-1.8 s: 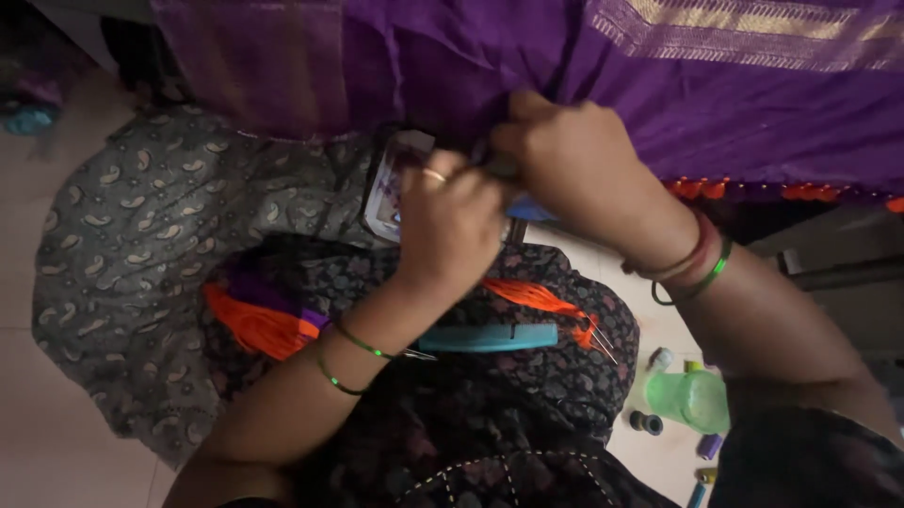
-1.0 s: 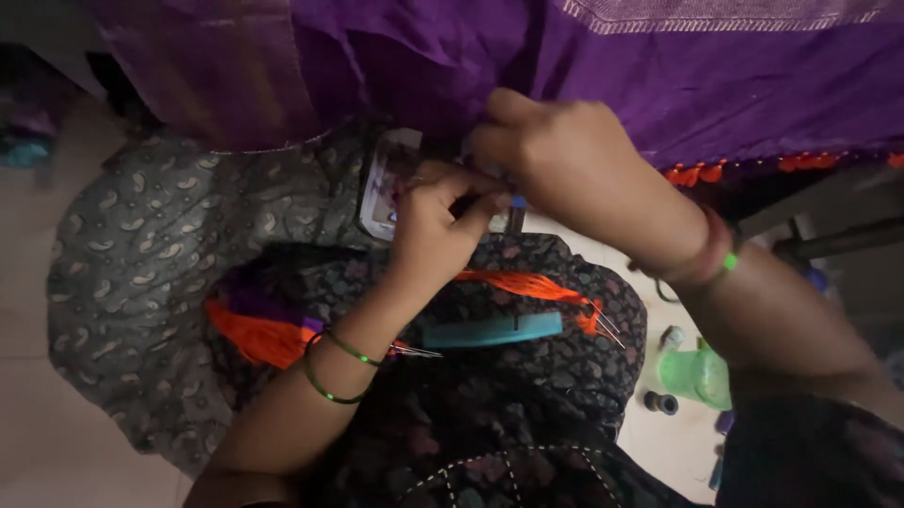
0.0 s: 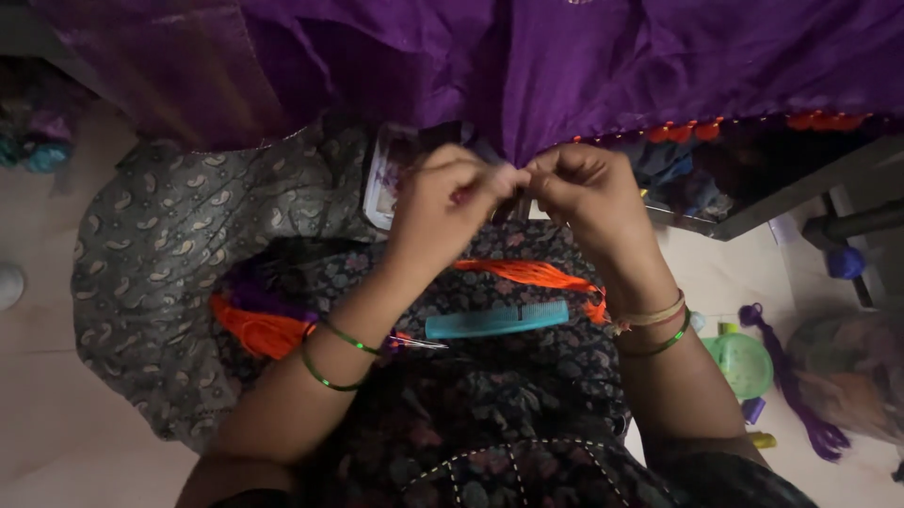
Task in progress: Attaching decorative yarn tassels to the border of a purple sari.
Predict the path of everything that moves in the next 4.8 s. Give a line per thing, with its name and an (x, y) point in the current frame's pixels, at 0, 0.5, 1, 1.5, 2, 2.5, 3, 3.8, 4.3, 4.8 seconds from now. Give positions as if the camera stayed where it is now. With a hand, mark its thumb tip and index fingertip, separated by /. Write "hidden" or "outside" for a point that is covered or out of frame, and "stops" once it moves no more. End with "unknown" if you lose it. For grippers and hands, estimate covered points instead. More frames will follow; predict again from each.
purple yarn bundle with needle: (503, 209) (508, 212) hidden hidden hidden hidden (503, 214) (503, 185) (493, 221) (498, 219)
left hand: (491, 162)/(497, 183) (490, 170)/(484, 167) (517, 199)/(516, 191) (507, 196)/(506, 194) (505, 201)/(502, 195) (518, 224)/(510, 209) (495, 184)/(507, 154) (490, 154)/(487, 165) (508, 177)/(506, 178) (511, 178)/(501, 176)
right hand: (528, 175)/(526, 178) (531, 176)/(536, 182) (543, 196)/(542, 182) (528, 192)/(519, 161) (522, 202)/(521, 181) (538, 176)/(544, 169) (531, 192)/(534, 185) (540, 200)/(532, 185) (524, 179)/(540, 151) (532, 188)/(531, 171)

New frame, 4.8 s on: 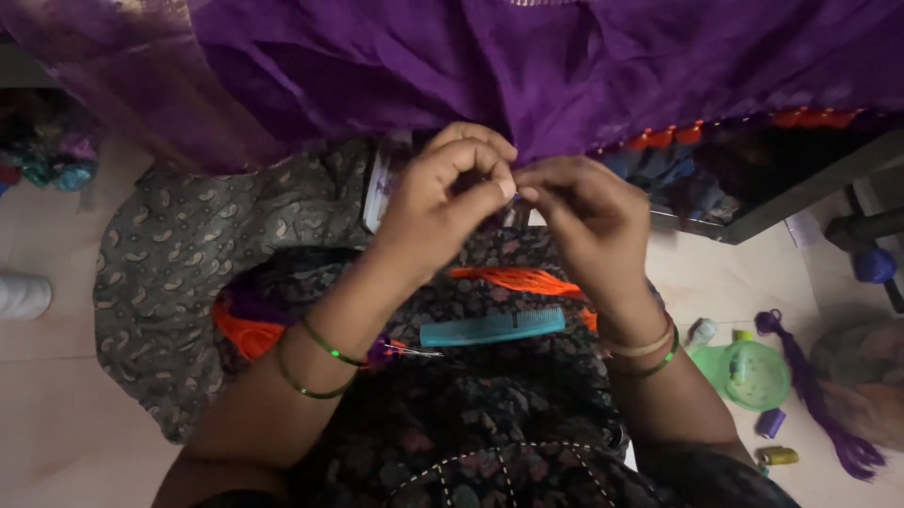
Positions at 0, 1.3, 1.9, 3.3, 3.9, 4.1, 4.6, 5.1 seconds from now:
purple sari with gold border: (487, 71) (476, 85) (482, 69) (492, 53) (468, 60) (461, 62) stops
large black-handled scissors: hidden hidden (634, 417) (680, 216) (613, 181) (606, 182) (617, 196) hidden
purple yarn bundle with needle: (494, 223) (500, 189) (513, 177) (488, 176) (486, 185) (487, 189) (488, 201) (470, 220)
left hand: (506, 182)/(496, 181) (492, 194)/(484, 190) (490, 158)/(476, 165) (501, 143)/(512, 146) (494, 161)/(509, 169) (492, 164)/(506, 171) (490, 175)/(501, 178) (463, 190)/(479, 196)
right hand: (528, 192)/(526, 175) (552, 360)/(547, 347) (642, 462)/(616, 425) (689, 294)/(719, 246) (634, 254)/(664, 205) (621, 254)/(661, 206) (639, 256)/(662, 231) (593, 397)/(571, 378)

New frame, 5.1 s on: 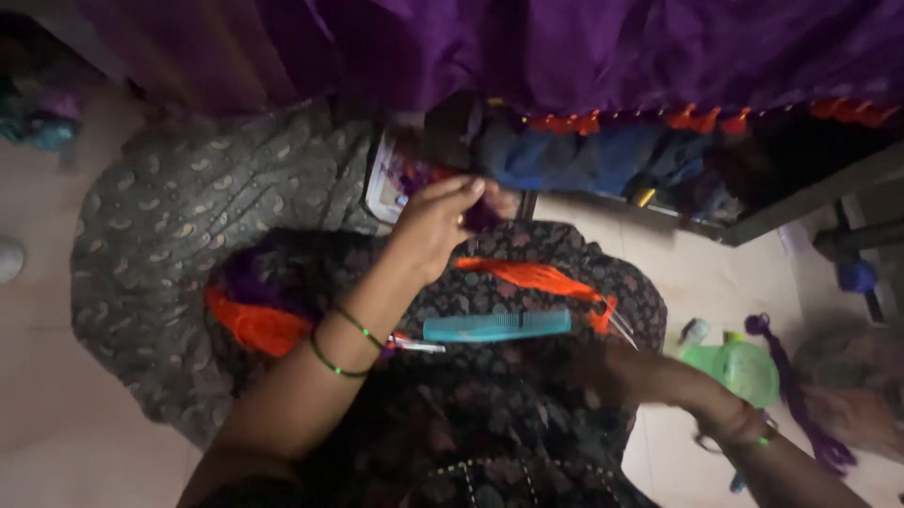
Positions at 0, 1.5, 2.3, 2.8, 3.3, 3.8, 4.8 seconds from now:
purple sari with gold border: (501, 54) (515, 43) (536, 31) (496, 40) (501, 35) outside outside
purple yarn bundle with needle: (482, 216) (570, 238) (534, 217) (519, 224) (492, 221) (505, 212) (536, 192)
left hand: (478, 185)/(493, 193) (546, 154)/(537, 147) (500, 150)/(503, 132) (504, 176)/(506, 173) (522, 172)/(525, 195) (531, 177)/(487, 222) (529, 156)/(502, 209)
right hand: (588, 399)/(567, 379) (602, 201)/(613, 199) (540, 181)/(540, 189) (532, 194)/(521, 193) (518, 190)/(515, 189) (604, 161)/(624, 160) (597, 129)/(613, 136)

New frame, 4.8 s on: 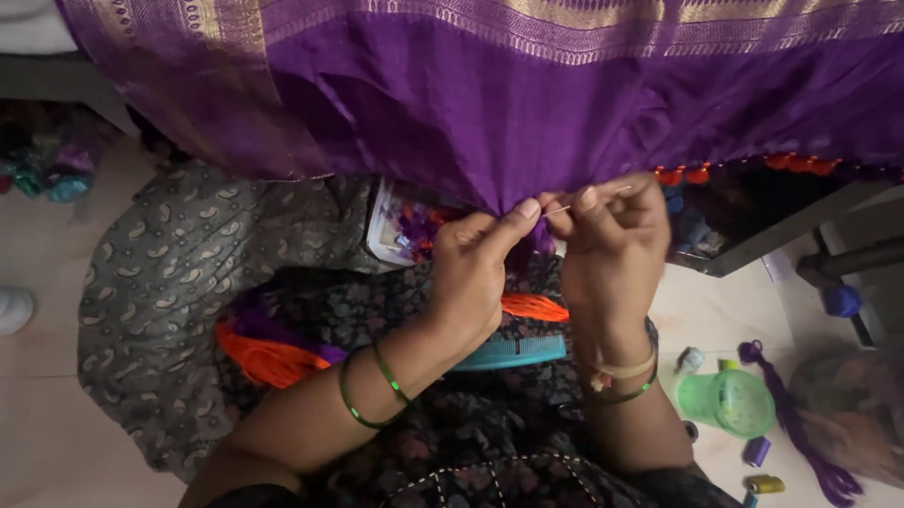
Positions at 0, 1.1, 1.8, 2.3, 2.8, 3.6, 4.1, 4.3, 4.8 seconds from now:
purple sari with gold border: (494, 92) (490, 100) (485, 99) (537, 183) (534, 188) (488, 138) (494, 116) (490, 113) (505, 80)
teal plastic comb: (508, 353) (508, 353) (508, 353) (508, 353) (497, 358) (589, 238) (495, 379) (493, 356) (493, 356)
purple yarn bundle with needle: (534, 243) (559, 232) (497, 223) (523, 231) (504, 226) (504, 219) (507, 230) (501, 224) (513, 240)
left hand: (526, 209)/(503, 259) (530, 235)/(532, 238) (494, 221)/(501, 220) (525, 211)/(522, 215) (511, 197)/(513, 185) (501, 203)/(500, 217) (509, 222)/(520, 230) (502, 230)/(514, 238) (509, 228)/(514, 235)
right hand: (588, 185)/(604, 190) (662, 206)/(666, 199) (511, 195)/(499, 197) (527, 238)/(523, 225) (514, 365)/(493, 349) (576, 245)/(557, 220) (520, 386)/(501, 358) (530, 237)/(533, 214) (518, 239)/(501, 253)

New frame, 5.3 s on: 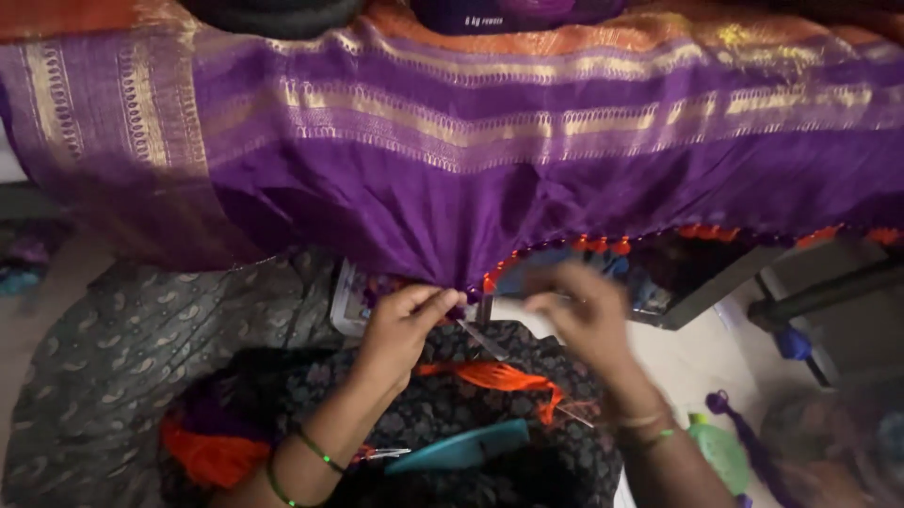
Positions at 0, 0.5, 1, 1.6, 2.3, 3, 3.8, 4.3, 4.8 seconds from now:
purple sari with gold border: (466, 148) (461, 146) (458, 143) (436, 188) (430, 207) (440, 209) (445, 209) (450, 204) (440, 196)
purple yarn bundle with needle: (456, 308) (453, 300) (470, 303) (452, 283) (463, 302) (460, 293) (464, 288) (446, 283) (467, 310)
left hand: (454, 296)/(462, 297) (451, 288)/(458, 288) (467, 291)/(475, 295) (440, 264)/(455, 268) (457, 280)/(473, 281) (462, 280)/(458, 276) (459, 279)/(460, 278) (447, 269)/(451, 273) (460, 298)/(461, 299)
right hand: (530, 298)/(531, 284) (827, 77)/(839, 62) (590, 303)/(560, 301) unknown

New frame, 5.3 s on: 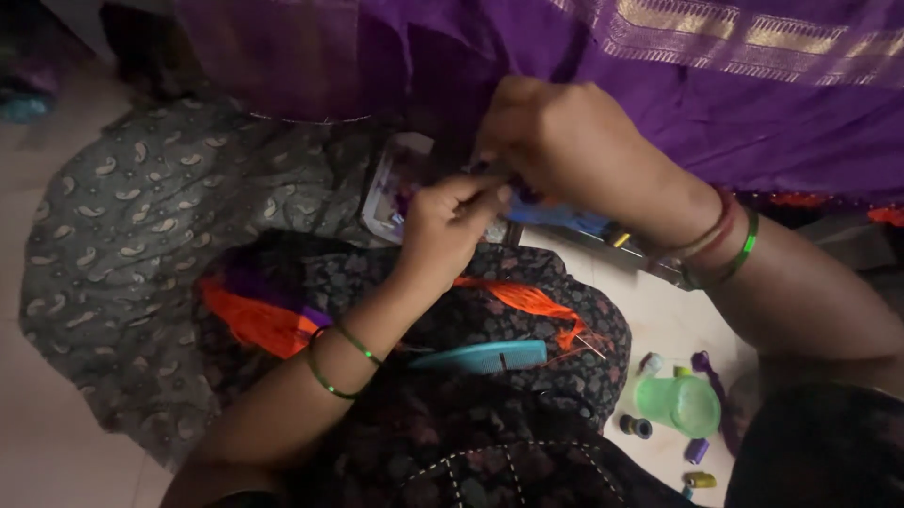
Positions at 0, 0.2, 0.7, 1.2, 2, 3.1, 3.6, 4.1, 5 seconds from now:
purple sari with gold border: (530, 56) (533, 68) (542, 100) (553, 75) (558, 84) (530, 86) (525, 89) stops
purple yarn bundle with needle: (501, 195) (505, 201) (514, 217) hidden hidden hidden hidden hidden hidden
left hand: (506, 195)/(509, 191) (501, 192)/(500, 179) (514, 209)/(517, 200) (506, 198)/(506, 190) (509, 199)/(507, 190) (507, 186)/(500, 197) (517, 205)/(509, 199) (514, 212)/(513, 206) (507, 212)/(509, 208)
right hand: (500, 161)/(490, 150) (511, 149)/(501, 145) (550, 218)/(553, 198) (512, 166)/(510, 154) (530, 183)/(517, 165) (531, 190)/(525, 192) (524, 194)/(523, 194) (548, 202)/(536, 185) (542, 203)/(544, 191)

